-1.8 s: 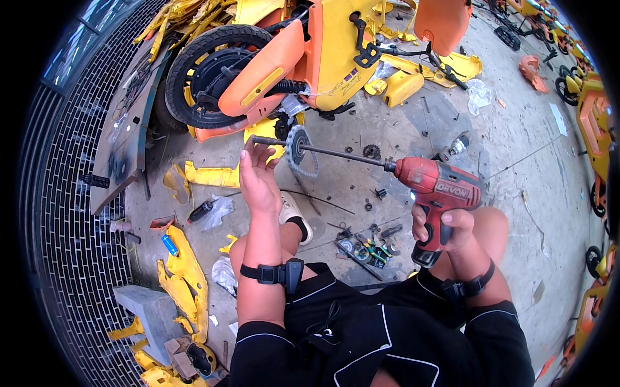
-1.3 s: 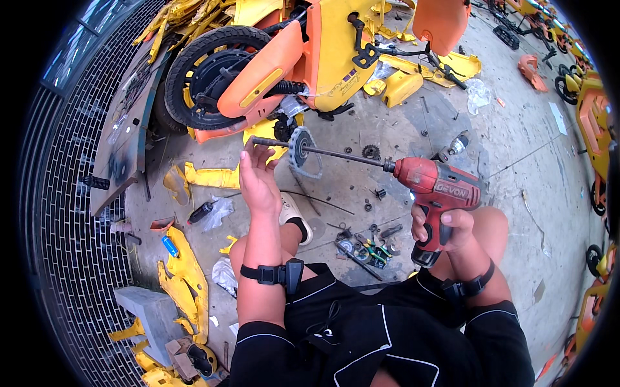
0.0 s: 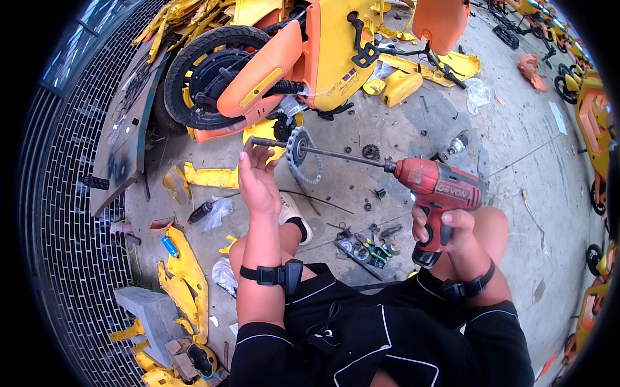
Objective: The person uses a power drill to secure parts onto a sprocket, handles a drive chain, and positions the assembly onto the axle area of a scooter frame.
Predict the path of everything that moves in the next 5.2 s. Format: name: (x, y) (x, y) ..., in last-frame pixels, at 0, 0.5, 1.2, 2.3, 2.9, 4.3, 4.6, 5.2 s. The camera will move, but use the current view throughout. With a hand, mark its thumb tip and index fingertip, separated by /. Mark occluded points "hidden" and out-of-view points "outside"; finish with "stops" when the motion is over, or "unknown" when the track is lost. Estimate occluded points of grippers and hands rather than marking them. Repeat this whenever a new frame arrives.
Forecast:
small dark metal sprocket: (299, 147) (293, 147) (302, 148) (291, 146) (286, 144) (308, 146) (297, 144) (297, 143)
short metal chain loop: (302, 163) (297, 161) (307, 163) (297, 162) (286, 157) (313, 159) (302, 160) (303, 161)

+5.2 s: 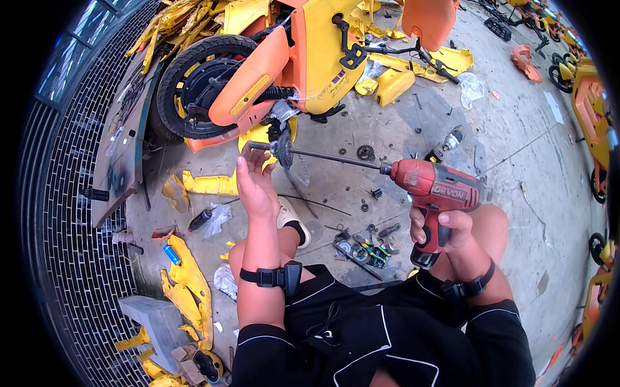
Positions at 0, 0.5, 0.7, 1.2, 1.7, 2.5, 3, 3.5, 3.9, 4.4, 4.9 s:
red cordless drill with long bit: (432, 191) (433, 191) (434, 190) (441, 189) (445, 188) (445, 182) stops
small dark metal sprocket: (284, 150) (283, 149) (288, 147) (290, 140) (298, 134) (298, 125) (291, 130) (293, 125) (302, 122) (309, 127) (292, 125)
short metal chain loop: (291, 167) (292, 162) (293, 159) (296, 155) (301, 152) (305, 139) (295, 146) (297, 144) (302, 138) (296, 138) (295, 144)
left hand: (238, 160)/(250, 144) (246, 156)/(253, 139) (256, 156)/(260, 137) (259, 153)/(267, 137) (253, 148)/(273, 134) (315, 148)/(309, 136) (303, 144)/(304, 139) (304, 146)/(301, 144) (313, 156)/(303, 155) (316, 155)/(290, 146) (318, 158)/(288, 144)
right hand: (446, 219)/(413, 193) (448, 219)/(414, 190) (448, 219)/(415, 189) (453, 218)/(423, 190) (459, 212)/(427, 182) (457, 208)/(426, 180) (452, 208)/(420, 180) stops

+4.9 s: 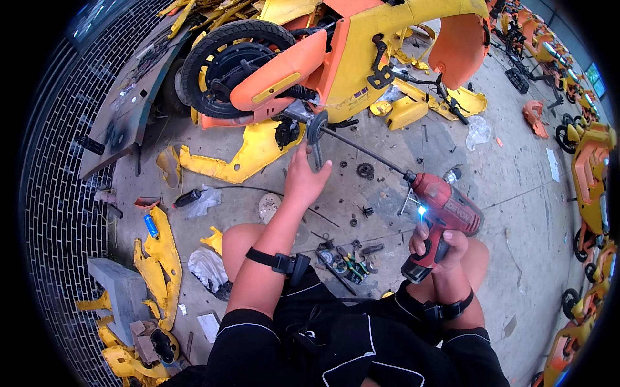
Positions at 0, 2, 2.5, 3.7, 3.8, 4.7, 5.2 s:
red cordless drill with long bit: (443, 209) (434, 234) (404, 235) (423, 206) (427, 209) (424, 219) (424, 218)
small dark metal sprocket: (318, 127) (356, 122) (352, 115) (367, 114) (368, 114) (369, 137) (348, 110)
short metal chain loop: (316, 145) (345, 111) (340, 105) (348, 102) (349, 105) (339, 111) (331, 106)
left hand: (329, 164)/(302, 144) (338, 182)/(343, 180) (358, 183)/(365, 180) (363, 182)/(361, 177) (357, 178)/(356, 173) (327, 147)/(314, 128) (313, 147)/(312, 129)
right hand: (449, 233)/(425, 203) (415, 267)/(411, 238) (383, 254)/(389, 229) (398, 223)/(397, 215) (403, 226)/(402, 214) (402, 239)/(401, 218) (402, 237)/(400, 214)

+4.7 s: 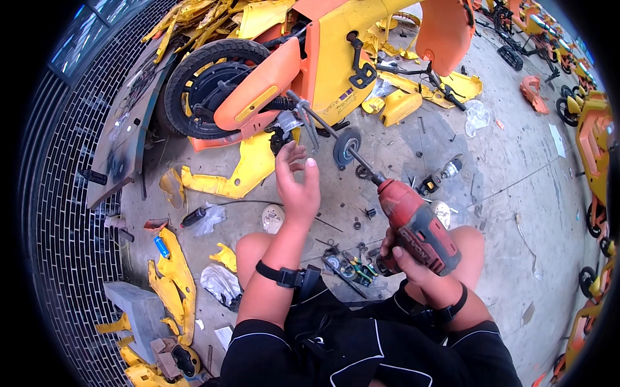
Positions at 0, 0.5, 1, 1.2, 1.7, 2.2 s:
small dark metal sprocket: (347, 146) (321, 121) (313, 111) (311, 111) (314, 112) (297, 134)
short metal chain loop: (312, 124) (303, 120) (301, 116) (297, 121) (301, 122) (291, 140)
left hand: (308, 161)/(292, 143) (291, 164)/(290, 145) (294, 159)/(290, 145) (296, 157)/(289, 144) (302, 155)/(292, 141) (297, 146)/(284, 140)
right hand: (392, 249)/(389, 227) (391, 247)/(387, 223) (390, 244)/(387, 215) (392, 247)/(388, 216) (394, 249)/(393, 216) (394, 258)/(389, 225)

